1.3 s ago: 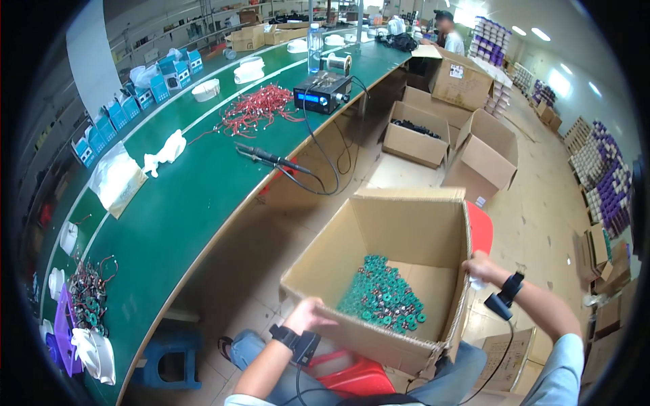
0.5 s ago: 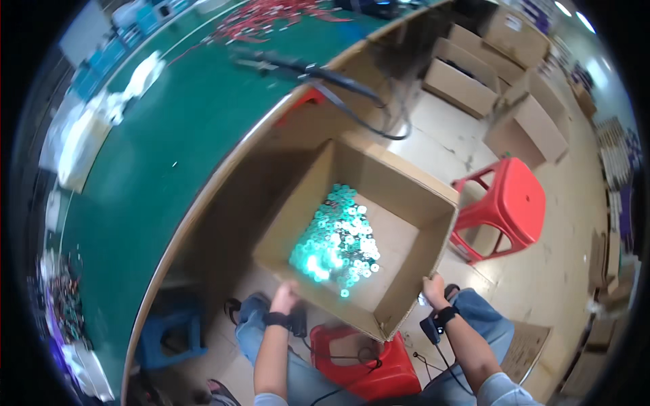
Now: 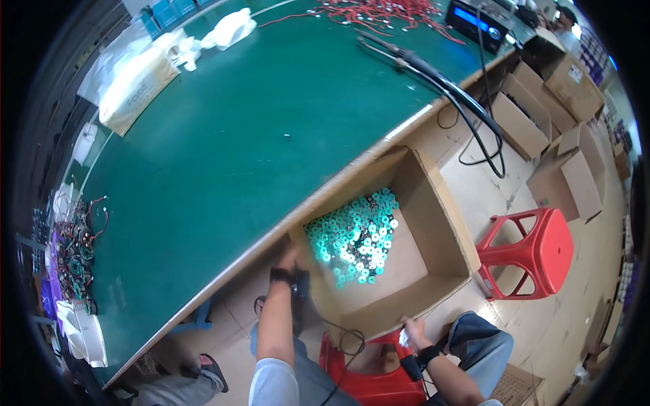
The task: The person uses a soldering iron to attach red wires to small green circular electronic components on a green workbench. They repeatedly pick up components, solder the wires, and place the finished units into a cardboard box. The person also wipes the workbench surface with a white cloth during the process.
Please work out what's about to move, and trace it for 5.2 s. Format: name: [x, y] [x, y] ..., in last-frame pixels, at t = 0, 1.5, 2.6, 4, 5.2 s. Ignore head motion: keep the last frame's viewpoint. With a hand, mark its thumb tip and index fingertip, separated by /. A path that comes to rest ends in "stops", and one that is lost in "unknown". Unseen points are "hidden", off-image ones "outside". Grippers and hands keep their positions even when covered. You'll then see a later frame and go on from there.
open cardboard box of green components: [378, 247] [365, 260] [355, 259] [367, 269] [356, 259]
crumpled white tissue: [405, 338] hidden hidden [454, 241] [470, 233]
red plastic stool: [371, 374] [366, 374] [392, 307] stops
left hand: [298, 248]/[295, 249] [307, 314]/[295, 306] [308, 325]/[301, 319] [318, 323]/[314, 325] [303, 300]/[293, 302]
right hand: [403, 321]/[403, 318] [370, 371]/[371, 368] [437, 241]/[442, 238] [438, 232]/[440, 229] [446, 217]/[443, 214]

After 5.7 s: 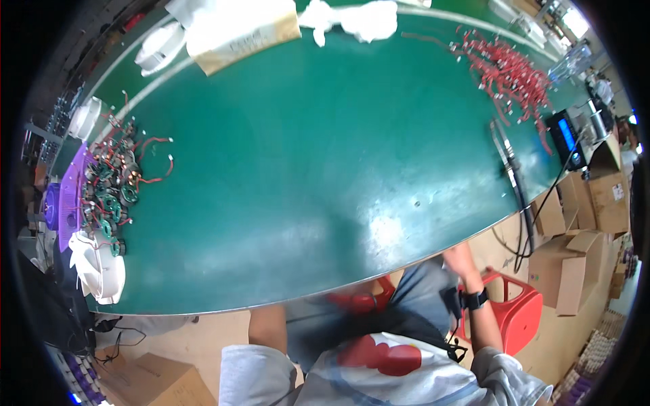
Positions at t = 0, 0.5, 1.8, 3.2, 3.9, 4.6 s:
open cardboard box of green components: [349, 248] [350, 246] hidden [343, 239] [361, 284] [336, 271]
crumpled white tissue: [434, 257] [421, 245] hidden hidden hidden [408, 278]
left hand: [284, 273]/[276, 266] [280, 264]/[275, 257] [293, 300]/[284, 287] [291, 283]/[287, 283] [284, 287]/[280, 284] [268, 300]/[271, 300]
right hand: [438, 241]/[439, 228] [399, 261]/[399, 254] [365, 313]/[368, 303] [415, 236]/[416, 233] [412, 250]/[413, 245] [417, 284]/[410, 272]

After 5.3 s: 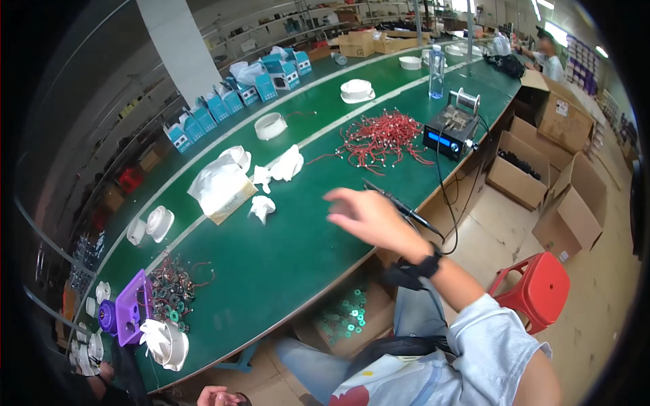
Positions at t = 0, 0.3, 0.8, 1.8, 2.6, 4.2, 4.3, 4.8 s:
black soldering iron: [401, 207] [401, 207] [395, 203] [381, 225] [417, 238] [397, 239] [399, 239] [403, 258]
green round component with red wire: hidden hidden hidden hidden hidden [228, 281] [237, 279] [295, 278]
left hand: [223, 393]/[227, 390] [240, 385]/[243, 381] [300, 333]/[304, 331] [387, 231]/[389, 217] [423, 250]/[406, 235] [199, 266]/[198, 269] [210, 267]/[207, 270] [283, 257]/[273, 265]
right hand: [338, 218]/[336, 199] [433, 215]/[435, 212] [403, 210]/[411, 205] [457, 284]/[458, 283] [425, 249]/[433, 233] [411, 244]/[416, 229] [413, 245]/[417, 231] [411, 264]/[418, 247]

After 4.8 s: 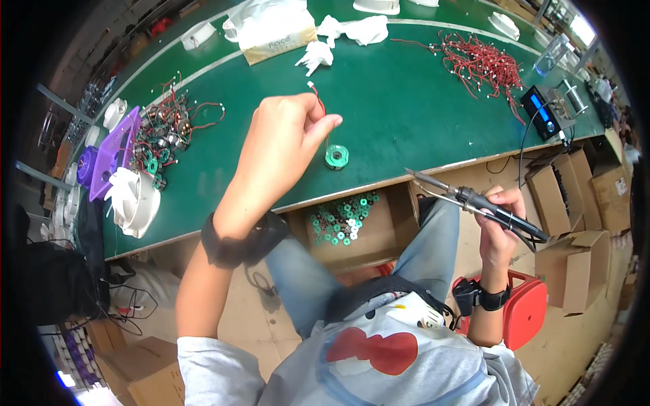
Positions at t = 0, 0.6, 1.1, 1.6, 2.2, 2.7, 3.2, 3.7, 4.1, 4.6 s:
black soldering iron: [475, 202] [453, 190] [404, 189] [390, 189] [388, 189] [391, 189] [392, 189] [414, 185] [398, 186] [403, 182]
left hand: [334, 121]/[313, 127] [318, 100]/[323, 115] [311, 110]/[304, 130] [311, 112]/[308, 132] [314, 114]/[312, 131] [320, 110]/[313, 128] [323, 109]/[315, 129] [320, 110]/[314, 128] [325, 114]/[311, 132] [334, 112]/[322, 128]
right hand: [476, 213]/[493, 201] [450, 200]/[468, 189] [406, 205]/[425, 194] [393, 204]/[413, 194] [393, 206]/[411, 196] [393, 202]/[413, 194] [392, 201]/[413, 193] [415, 197]/[435, 190] [401, 197]/[422, 189] [409, 190]/[427, 187]

